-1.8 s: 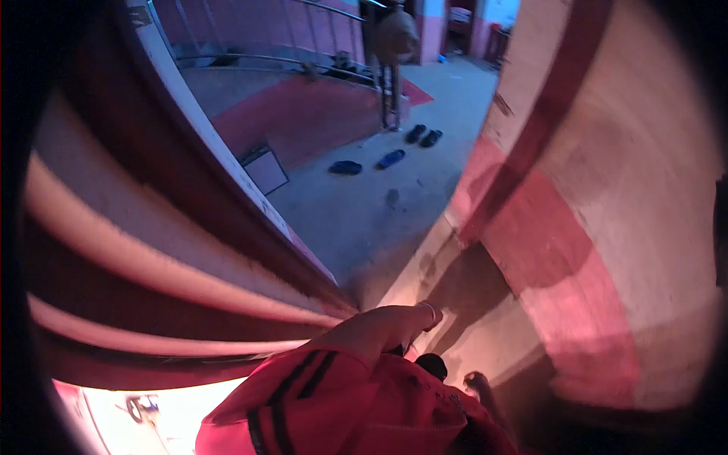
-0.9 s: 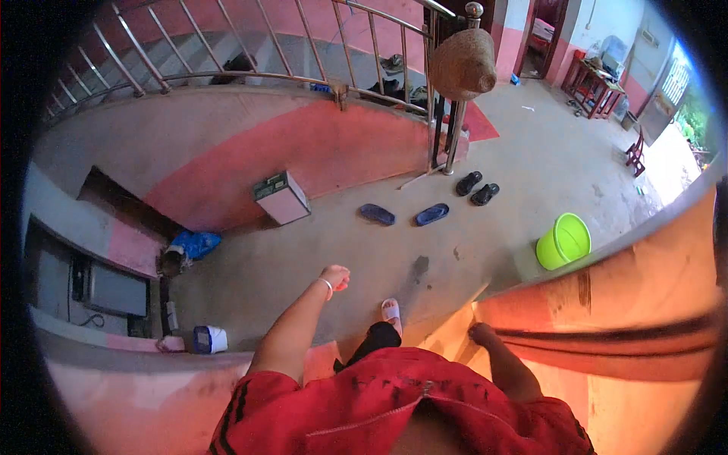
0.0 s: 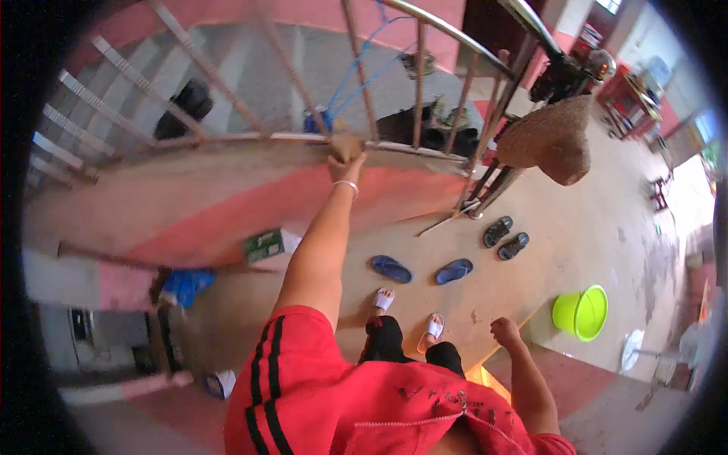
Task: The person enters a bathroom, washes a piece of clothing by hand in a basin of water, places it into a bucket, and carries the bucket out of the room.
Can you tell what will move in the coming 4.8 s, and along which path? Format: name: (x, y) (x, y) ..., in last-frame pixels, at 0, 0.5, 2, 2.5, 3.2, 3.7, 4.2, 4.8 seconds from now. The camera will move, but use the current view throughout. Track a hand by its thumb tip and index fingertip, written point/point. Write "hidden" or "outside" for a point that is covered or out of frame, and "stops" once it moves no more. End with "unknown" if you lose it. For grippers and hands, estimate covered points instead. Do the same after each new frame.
small tan cloth with blue pattern: (346, 147) (402, 229) outside outside outside outside outside outside
left hand: (366, 155)/(335, 155) (401, 219)/(400, 222) outside outside outside outside outside outside
right hand: (490, 329)/(490, 329) (427, 322)/(421, 325) outside outside outside outside outside outside

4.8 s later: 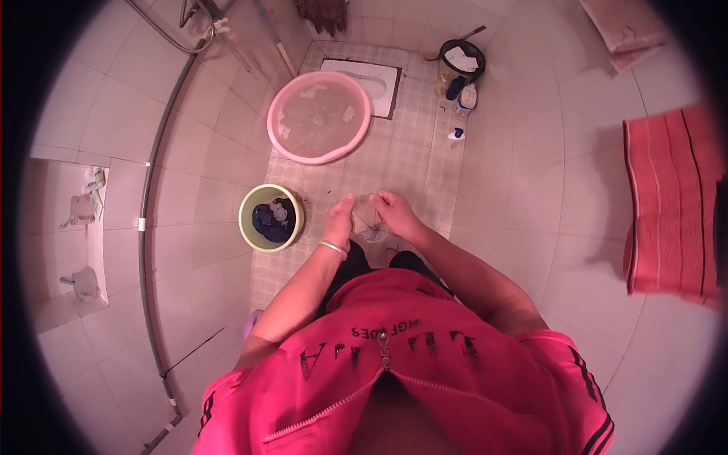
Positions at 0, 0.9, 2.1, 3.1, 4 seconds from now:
small tan cloth with blue pattern: (366, 217) (333, 97) (341, 127) (325, 122) (318, 126)
left hand: (351, 195)/(360, 203) (318, 98)/(310, 94) (331, 132)/(333, 131) (310, 143)/(312, 137) (304, 137)/(308, 130)
right hand: (371, 198)/(375, 210) (339, 78)/(336, 86) (337, 121)/(339, 122) (315, 135)/(318, 133) (308, 123)/(311, 123)

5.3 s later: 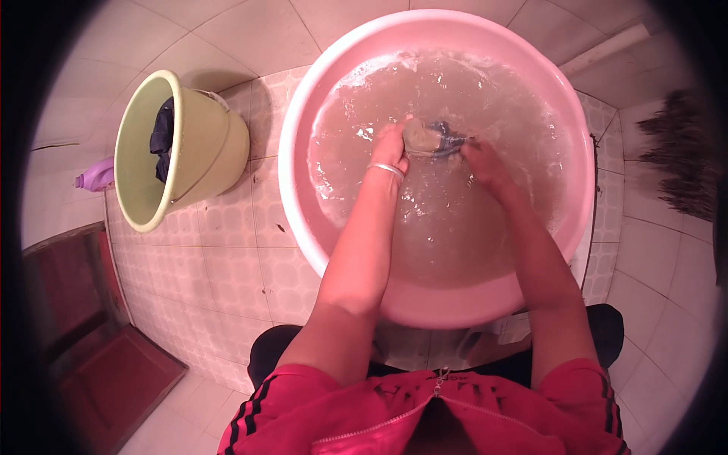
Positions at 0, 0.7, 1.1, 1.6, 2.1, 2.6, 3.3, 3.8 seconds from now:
small tan cloth with blue pattern: (432, 140) (431, 157) (447, 162) (472, 151) (457, 169) (452, 169) (434, 156) (457, 174)
left hand: (396, 112)/(409, 118) (406, 123)/(425, 131) (425, 132)/(437, 136) (447, 128)/(459, 133) (429, 126)/(437, 135) (414, 115)/(427, 129) (412, 122)/(429, 138) (438, 134)/(457, 143)
right hand: (458, 152)/(459, 133) (426, 129)/(434, 133) (459, 161)/(457, 155) (463, 135)/(470, 133) (451, 147)/(450, 145) (457, 154)/(447, 137) (433, 140)/(437, 146) (450, 130)/(453, 141)

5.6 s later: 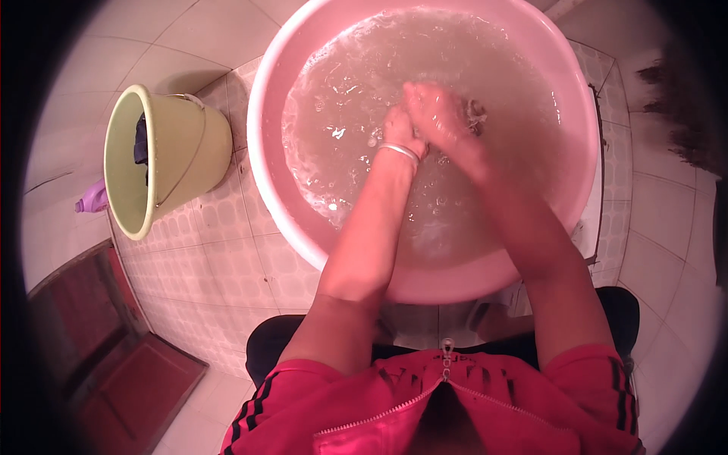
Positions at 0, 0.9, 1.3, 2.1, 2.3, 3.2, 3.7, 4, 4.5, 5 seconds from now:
small tan cloth with blue pattern: (469, 117) (420, 117) (422, 116) (409, 97) (414, 96) (425, 108) (430, 115) (425, 117) (416, 122) (412, 127)
left hand: (406, 98)/(421, 99) (390, 83)/(402, 92) (383, 88)/(404, 97) (373, 81)/(383, 88) (391, 106)/(389, 97) (402, 91)/(421, 89) (404, 83)/(431, 87) (388, 95)/(404, 93) (395, 90)/(410, 95) (395, 92)/(404, 100)
right hand: (395, 95)/(401, 95) (431, 102)/(424, 108) (426, 97)/(421, 94) (431, 73)/(432, 77) (454, 100)/(448, 88) (405, 99)/(401, 97) (440, 76)/(445, 89) (381, 108)/(389, 116) (413, 86)/(416, 93) (410, 88)/(416, 97)

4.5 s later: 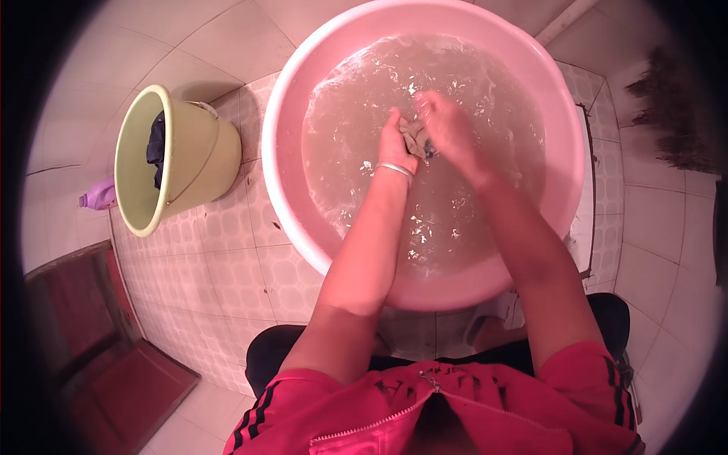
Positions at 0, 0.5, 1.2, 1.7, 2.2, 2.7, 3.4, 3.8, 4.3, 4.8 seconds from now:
small tan cloth with blue pattern: (417, 140) (414, 144) (407, 130) (417, 133) (431, 146) (440, 145) (442, 159) (430, 144) (426, 135) (428, 174)
left hand: (399, 110)/(412, 115) (399, 112)/(407, 119) (384, 101)/(402, 102) (392, 109)/(399, 114) (412, 122)/(410, 122) (429, 122)/(429, 119) (414, 113)/(434, 113) (407, 101)/(417, 108) (409, 119)/(414, 114) (396, 109)/(416, 113)
right hand: (416, 106)/(418, 112) (413, 108)/(417, 116) (421, 132)/(429, 130) (435, 126)/(445, 132) (439, 135)/(448, 135) (440, 126)/(444, 127) (415, 121)/(419, 123) (427, 103)/(434, 113) (438, 103)/(431, 108) (410, 112)/(419, 122)

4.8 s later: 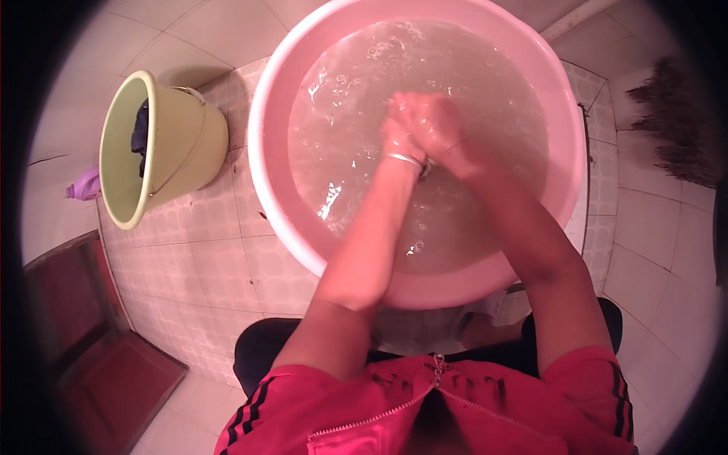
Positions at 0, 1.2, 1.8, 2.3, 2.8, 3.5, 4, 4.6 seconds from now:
small tan cloth with blue pattern: (427, 167) hidden (456, 128) (451, 159) (440, 151) (433, 140) (408, 154) (418, 136)
left hand: (396, 99)/(417, 104) (413, 106)/(415, 111) (421, 89)/(434, 101) (417, 96)/(444, 103) (399, 99)/(428, 102) (401, 97)/(414, 111) (373, 93)/(386, 106) (356, 113)/(370, 117)
right hand: (412, 103)/(420, 114) (412, 113)/(425, 114) (450, 75)/(458, 97) (412, 91)/(427, 105) (396, 109)/(413, 111) (432, 93)/(437, 104) (392, 108)/(395, 111) (380, 123)/(373, 121)

